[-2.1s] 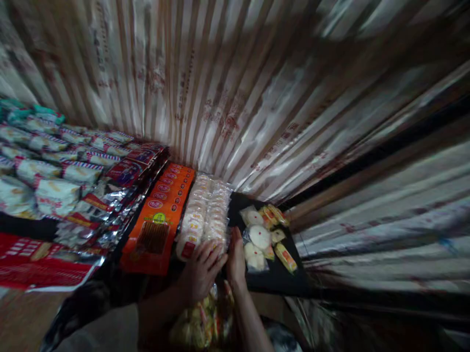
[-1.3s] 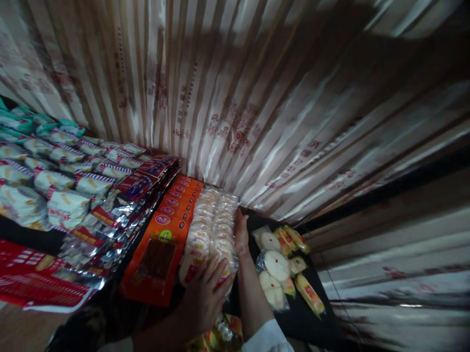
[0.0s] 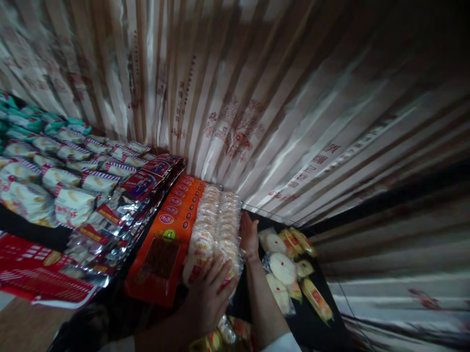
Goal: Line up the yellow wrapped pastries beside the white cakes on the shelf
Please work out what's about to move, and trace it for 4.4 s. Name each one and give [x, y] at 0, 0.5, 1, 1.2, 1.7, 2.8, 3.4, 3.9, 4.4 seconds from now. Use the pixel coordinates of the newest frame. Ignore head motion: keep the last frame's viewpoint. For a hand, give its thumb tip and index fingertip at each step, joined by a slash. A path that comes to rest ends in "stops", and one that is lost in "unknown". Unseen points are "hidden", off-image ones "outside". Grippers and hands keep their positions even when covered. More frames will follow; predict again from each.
left hand: [230, 303]/[240, 280] [228, 303]/[238, 279] [223, 301]/[235, 278] [221, 299]/[232, 276] stops
right hand: [258, 219]/[243, 212] [250, 219]/[239, 211] [249, 217]/[237, 210] [247, 216]/[236, 209] [245, 214]/[236, 208] unknown

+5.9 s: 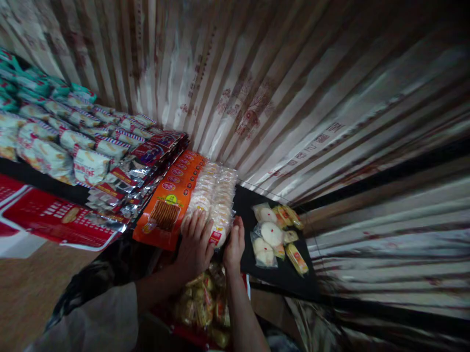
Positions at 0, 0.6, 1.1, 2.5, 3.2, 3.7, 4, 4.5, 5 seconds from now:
round white cake in clear wrapper: [272, 234] [272, 234] [272, 234] [272, 234] [268, 231] [267, 230] [267, 229] stops
left hand: [211, 243]/[212, 222] [209, 242]/[209, 223] [211, 233]/[205, 214] [218, 245]/[224, 227] [220, 257]/[232, 245] [219, 257]/[231, 248] [217, 257]/[230, 249] [209, 307]/[225, 300] [183, 314]/[198, 307]
right hand: [236, 227]/[238, 218] [226, 225]/[234, 216] [223, 224]/[233, 215] [240, 229]/[238, 218] [267, 236]/[268, 227] [271, 241]/[273, 234] [274, 242]/[272, 241] [260, 249]/[264, 239] [266, 235]/[271, 229]

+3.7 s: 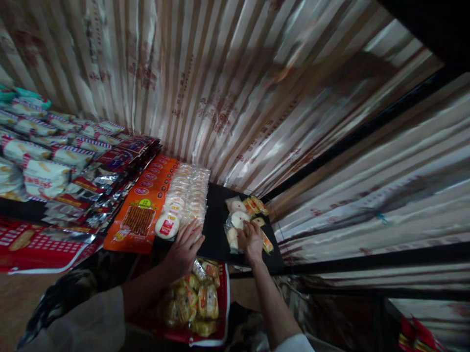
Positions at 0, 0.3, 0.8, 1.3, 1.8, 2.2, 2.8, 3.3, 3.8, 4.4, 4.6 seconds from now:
round white cake in clear wrapper: [239, 220] [239, 219] [237, 218] [238, 217] [244, 216] [227, 243] [182, 294] [184, 285] [168, 252] [182, 246] [188, 241]
left hand: [194, 249]/[206, 239] [192, 249]/[204, 239] [188, 296]/[203, 287] [164, 311]/[179, 302] [158, 322]/[179, 308] [177, 307]/[186, 299] [174, 296]/[178, 282] [174, 295]/[178, 275] [162, 253]/[162, 240] [172, 252]/[171, 230] [180, 251]/[182, 232]
right hand: [242, 228]/[243, 222] [244, 228]/[242, 227] [232, 236]/[235, 227] [237, 223]/[241, 218] [251, 222]/[256, 214] [238, 252]/[242, 237] [196, 323]/[182, 311] [192, 289]/[192, 278] [175, 259]/[176, 260] [188, 253]/[188, 252] [193, 249]/[193, 248]

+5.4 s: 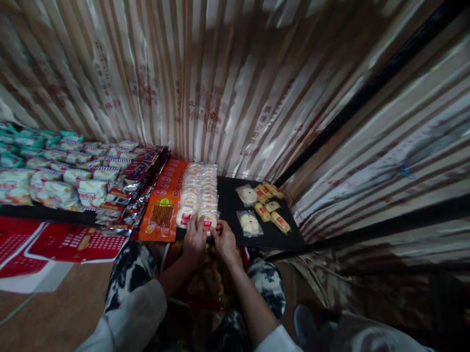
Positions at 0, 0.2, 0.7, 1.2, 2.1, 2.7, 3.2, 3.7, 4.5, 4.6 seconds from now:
round white cake in clear wrapper: [250, 224] [250, 224] [247, 222] [248, 227] [203, 245] [189, 232] [181, 236] [180, 254] [185, 223] [186, 221]
left hand: [203, 229]/[204, 216] [204, 228]/[204, 216] [203, 233]/[204, 220] [203, 242]/[207, 225] [199, 249]/[199, 243] [193, 252]/[181, 226] [178, 239]/[190, 243] [179, 254]/[180, 270] [178, 218]/[180, 212] [179, 216]/[181, 210]
right hand: [214, 228]/[215, 224] [213, 227]/[214, 224] [252, 228]/[257, 223] [253, 232]/[259, 227] [208, 247]/[210, 229] [190, 235]/[191, 231] [188, 239]/[188, 234] [186, 258]/[177, 244] [204, 231]/[201, 223] [205, 229]/[202, 222]

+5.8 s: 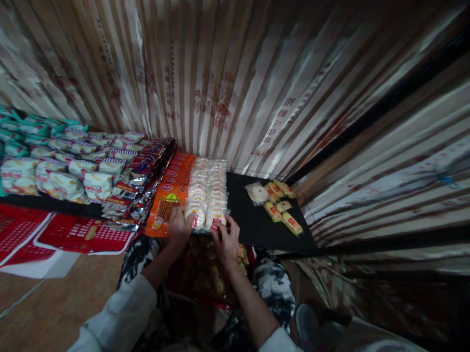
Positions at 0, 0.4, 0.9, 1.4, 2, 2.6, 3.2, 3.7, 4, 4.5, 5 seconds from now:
round white cake in clear wrapper: [258, 194] [258, 194] [258, 194] [258, 194] [253, 196] [247, 206] [239, 229] [210, 252] [203, 241] [195, 224] [196, 221]
left hand: [192, 214]/[188, 212] [195, 212]/[191, 211] [198, 219]/[191, 206] [200, 225]/[198, 214] [204, 243]/[210, 230] [217, 264]/[226, 252] [216, 245]/[218, 233] [203, 246]/[204, 234] [196, 235]/[192, 220] [196, 233]/[192, 218] [196, 230]/[195, 215]
right hand: [215, 229]/[214, 225] [216, 228]/[216, 224] [217, 228]/[217, 224] [239, 217]/[236, 211] [260, 205]/[256, 203] [246, 215]/[251, 204] [253, 232]/[242, 230] [222, 260]/[219, 256] [208, 248]/[210, 242] [200, 231]/[200, 227] [218, 230]/[216, 221]

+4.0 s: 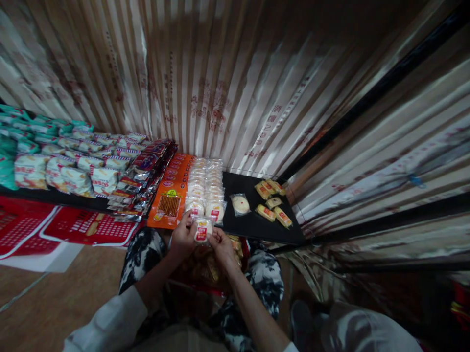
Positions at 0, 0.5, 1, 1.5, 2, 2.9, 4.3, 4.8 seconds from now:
round white cake in clear wrapper: [201, 231] [193, 216] stops
round white cake in clear wrapper: [240, 204] [240, 204] [240, 204] [240, 204] [240, 202] [241, 227] [210, 235] [216, 216]
left hand: [195, 224]/[191, 212] [195, 223]/[191, 210] [195, 221]/[193, 207] [196, 218]/[193, 206] [197, 221]/[196, 210] [209, 249]/[215, 239] [203, 232]/[208, 219] [209, 221]/[213, 210]
right hand: [205, 235]/[207, 231] [198, 222]/[198, 219] [214, 221]/[213, 213] [215, 220]/[213, 213] [237, 215]/[236, 208] [247, 238]/[245, 229] [214, 235]/[216, 229] [222, 217]/[222, 216]

